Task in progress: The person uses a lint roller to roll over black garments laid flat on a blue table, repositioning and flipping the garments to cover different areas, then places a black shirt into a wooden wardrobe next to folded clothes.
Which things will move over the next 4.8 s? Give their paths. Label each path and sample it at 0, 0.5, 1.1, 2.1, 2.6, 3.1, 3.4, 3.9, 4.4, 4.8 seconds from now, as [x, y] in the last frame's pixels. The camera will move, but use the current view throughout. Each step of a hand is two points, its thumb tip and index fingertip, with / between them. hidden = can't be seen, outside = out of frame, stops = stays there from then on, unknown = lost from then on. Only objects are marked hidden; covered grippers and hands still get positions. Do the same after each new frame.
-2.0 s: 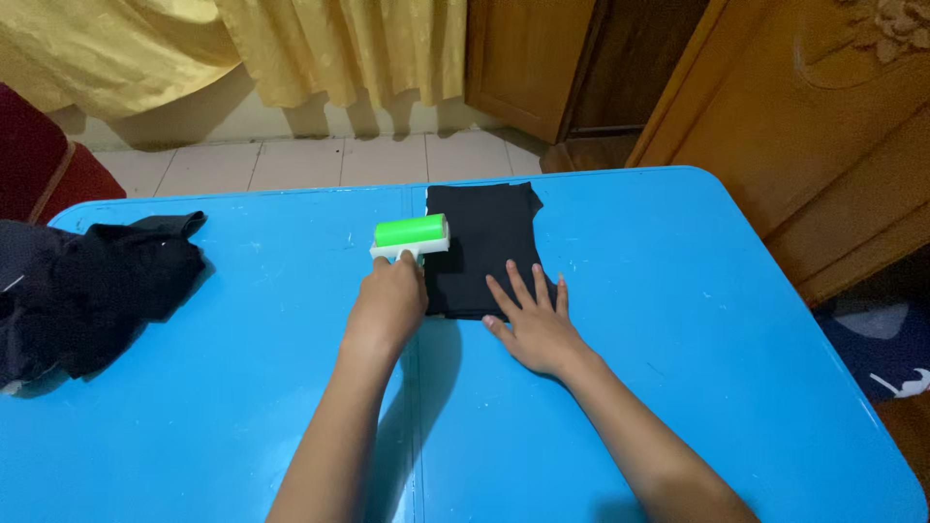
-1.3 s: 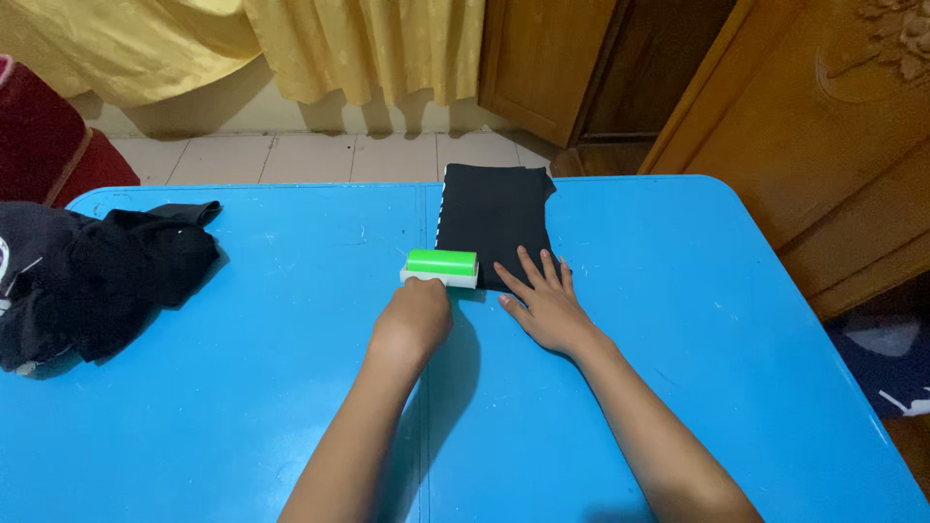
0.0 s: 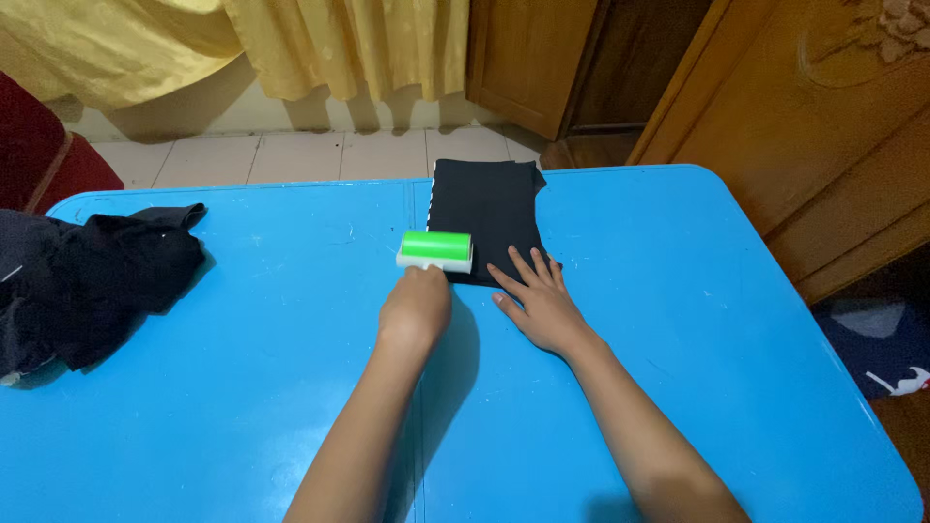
green and white lint roller: [436, 254] [433, 266] [454, 254] [468, 252] [471, 231] [472, 234] [470, 262] [470, 267] [470, 263] [489, 262]
left hand: [434, 291]/[430, 284] [425, 301]/[428, 302] [446, 292]/[444, 280] [464, 293]/[459, 268] [474, 274]/[463, 250] [473, 273]/[464, 256] [475, 306]/[472, 299] [471, 312]/[471, 309] [469, 306]/[467, 297] [485, 305]/[481, 291]
right hand: [493, 297]/[489, 269] [493, 297]/[489, 270] [524, 279]/[519, 277] [523, 280]/[518, 276] [522, 281]/[517, 275] [523, 280]/[518, 276] [523, 283]/[518, 277] [524, 282]/[519, 276] [561, 263]/[563, 250] [575, 267]/[588, 245]

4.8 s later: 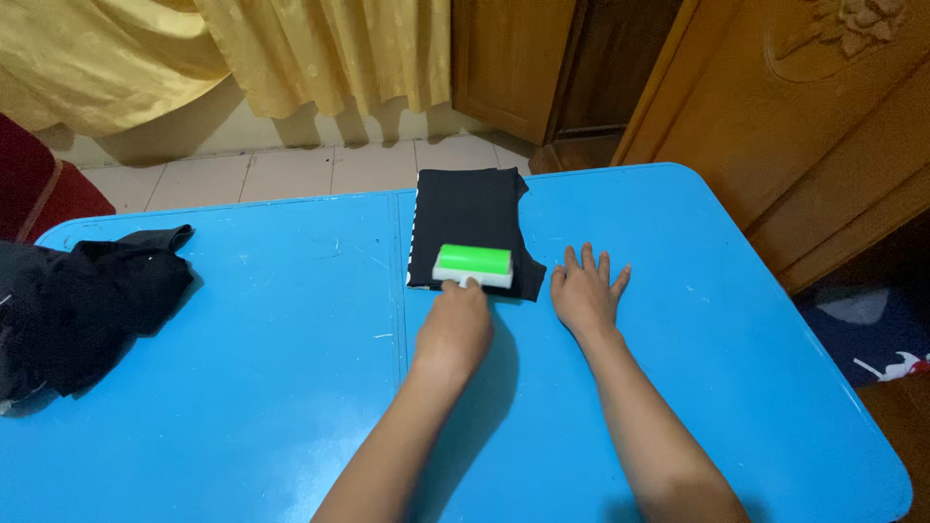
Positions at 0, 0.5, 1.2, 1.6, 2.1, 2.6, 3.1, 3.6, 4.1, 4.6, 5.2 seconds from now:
green and white lint roller: [472, 269] [497, 281] [504, 247] [503, 245] [502, 262] [503, 270] [379, 239] [337, 253] stops
folded black printed T-shirt: [468, 231] [468, 231] [468, 231] [468, 231] [468, 231] [468, 231] [468, 231] [468, 231] [466, 245] [468, 254] [473, 276]
left hand: [470, 311]/[466, 298] [496, 325]/[487, 303] [511, 292]/[503, 279] [508, 292]/[499, 277] [503, 310]/[493, 284] [503, 313]/[495, 293] [379, 281]/[369, 258] [340, 293]/[325, 272] [474, 333]/[478, 292] [467, 317]/[484, 299] [454, 318]/[463, 299]
right hand: [560, 269]/[571, 248] [558, 270]/[569, 251] [559, 270]/[570, 250] [558, 272]/[570, 252] [559, 271]/[569, 250] [559, 271]/[571, 250] [500, 293]/[508, 257] [505, 290]/[505, 275] [501, 314]/[502, 311] [509, 310]/[504, 295] [538, 296]/[539, 241]

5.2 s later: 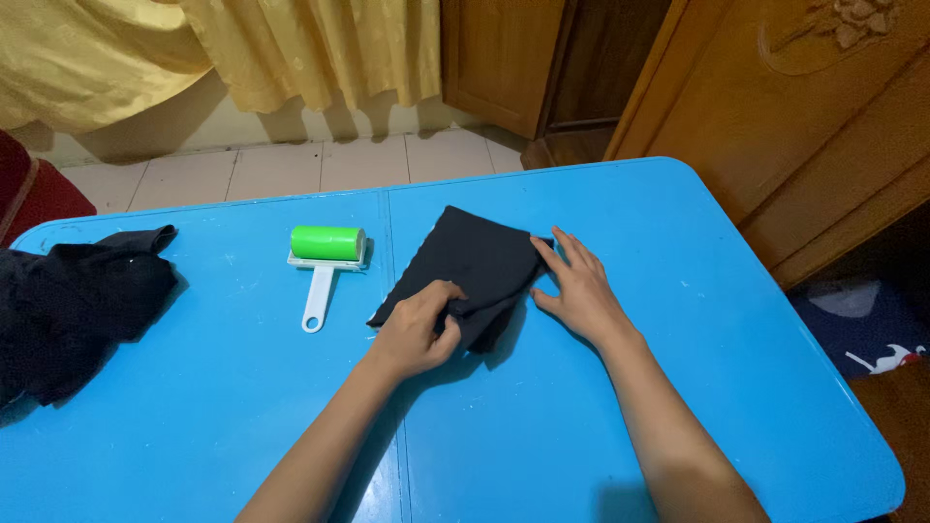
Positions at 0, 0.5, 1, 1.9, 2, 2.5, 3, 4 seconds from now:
green and white lint roller: [327, 253] [327, 253] [327, 253] [327, 253] [327, 253] [327, 253] [327, 253] [407, 257]
folded black printed T-shirt: [468, 276] [478, 297] [507, 319] [478, 267] stops
left hand: [449, 319]/[458, 299] [418, 285]/[434, 277] [428, 283]/[428, 270] [475, 296]/[452, 258] [470, 294]/[438, 256] [470, 314]/[461, 278] [439, 292]/[433, 256] [397, 297]/[389, 292]
right hand: [533, 294]/[534, 239] [572, 286]/[557, 269] [572, 255]/[556, 256] [491, 280]/[502, 243] [499, 281]/[514, 243] [500, 300]/[507, 260] [483, 287]/[493, 250] [465, 300]/[468, 266]

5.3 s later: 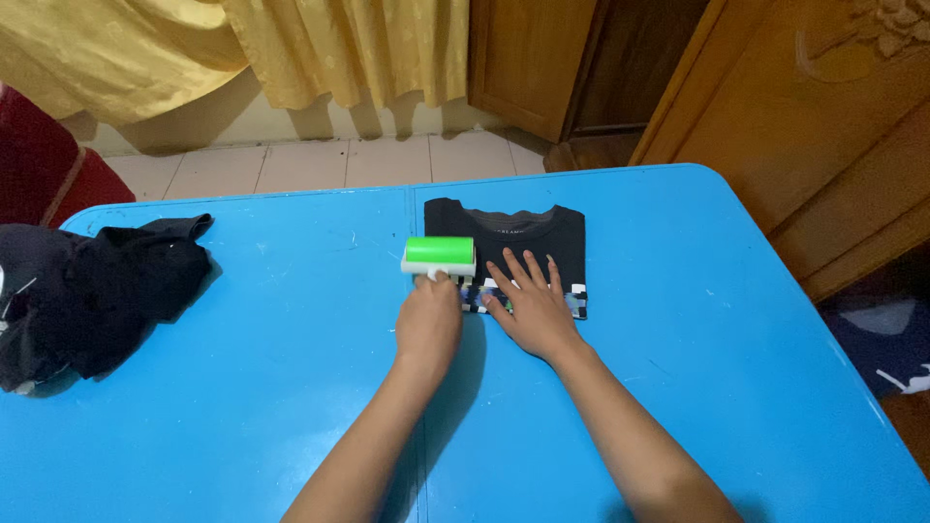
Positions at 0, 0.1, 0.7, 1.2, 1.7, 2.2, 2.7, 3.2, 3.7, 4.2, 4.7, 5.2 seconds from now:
green and white lint roller: [439, 259] [441, 245] [444, 215] [443, 220] [443, 217] [443, 209] [444, 213] [445, 227] [445, 248] [443, 273] [441, 289] [443, 307]
left hand: [439, 295]/[435, 284] [443, 282]/[435, 268] [446, 258]/[438, 232] [445, 262]/[438, 240] [449, 254]/[442, 243] [446, 249]/[439, 234] [448, 247]/[442, 236] [453, 266]/[444, 253] [451, 288]/[441, 271] [447, 311]/[445, 309] [446, 328]/[450, 332] [442, 344]/[446, 347]
right hand: [484, 300]/[490, 266] [484, 299]/[490, 264] [483, 299]/[489, 264] [483, 300]/[489, 266] [485, 299]/[489, 264] [484, 301]/[490, 267] [484, 300]/[489, 264] [486, 299]/[490, 264] [485, 300]/[491, 266] [494, 292]/[491, 264] [517, 273]/[520, 249] [533, 273]/[540, 251]

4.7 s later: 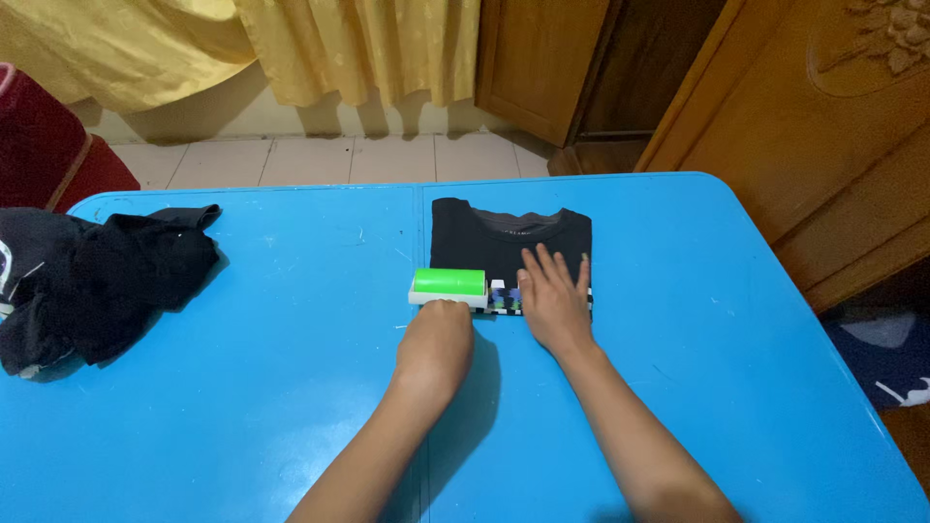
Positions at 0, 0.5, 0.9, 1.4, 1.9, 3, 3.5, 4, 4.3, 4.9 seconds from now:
green and white lint roller: [448, 288] [449, 306] [462, 295] [490, 303] [496, 263] [495, 212] [495, 213] [491, 256] [492, 253] [492, 282]
left hand: [452, 327]/[455, 331] [448, 342]/[451, 346] [457, 328]/[458, 325] [483, 344]/[481, 339] [492, 309]/[484, 283] [495, 252]/[488, 232] [493, 257]/[486, 231] [494, 299]/[491, 292] [492, 292]/[484, 281] [492, 326]/[487, 318]
right hand: [523, 275]/[527, 250] [539, 275]/[546, 253] [537, 276]/[544, 254] [537, 285]/[544, 255] stops

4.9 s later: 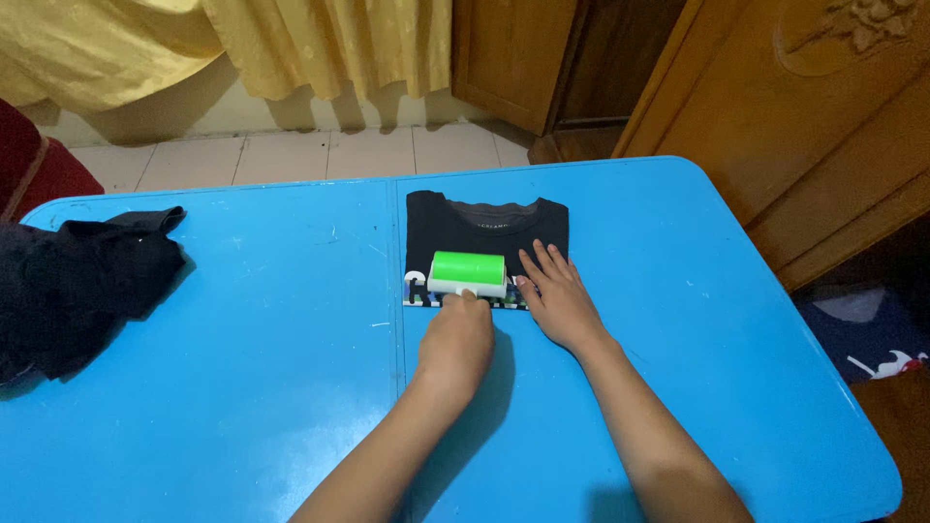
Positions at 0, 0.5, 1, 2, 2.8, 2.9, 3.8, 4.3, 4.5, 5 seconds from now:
green and white lint roller: [468, 276] [466, 287] [466, 294] [509, 305] [510, 231] [512, 224] [510, 219] [510, 230] [509, 242] [507, 271]
left hand: [470, 320]/[464, 313] [470, 329]/[468, 326] [469, 341]/[469, 342] [512, 355]/[500, 342] [514, 272]/[504, 257] [516, 267]/[504, 246] [517, 258]/[509, 248] [513, 267]/[506, 259] [513, 281]/[510, 281] [514, 318]/[511, 315]
right hand: [519, 281]/[522, 253] [520, 281]/[522, 253] [530, 276]/[529, 248] [564, 266]/[567, 248] stops

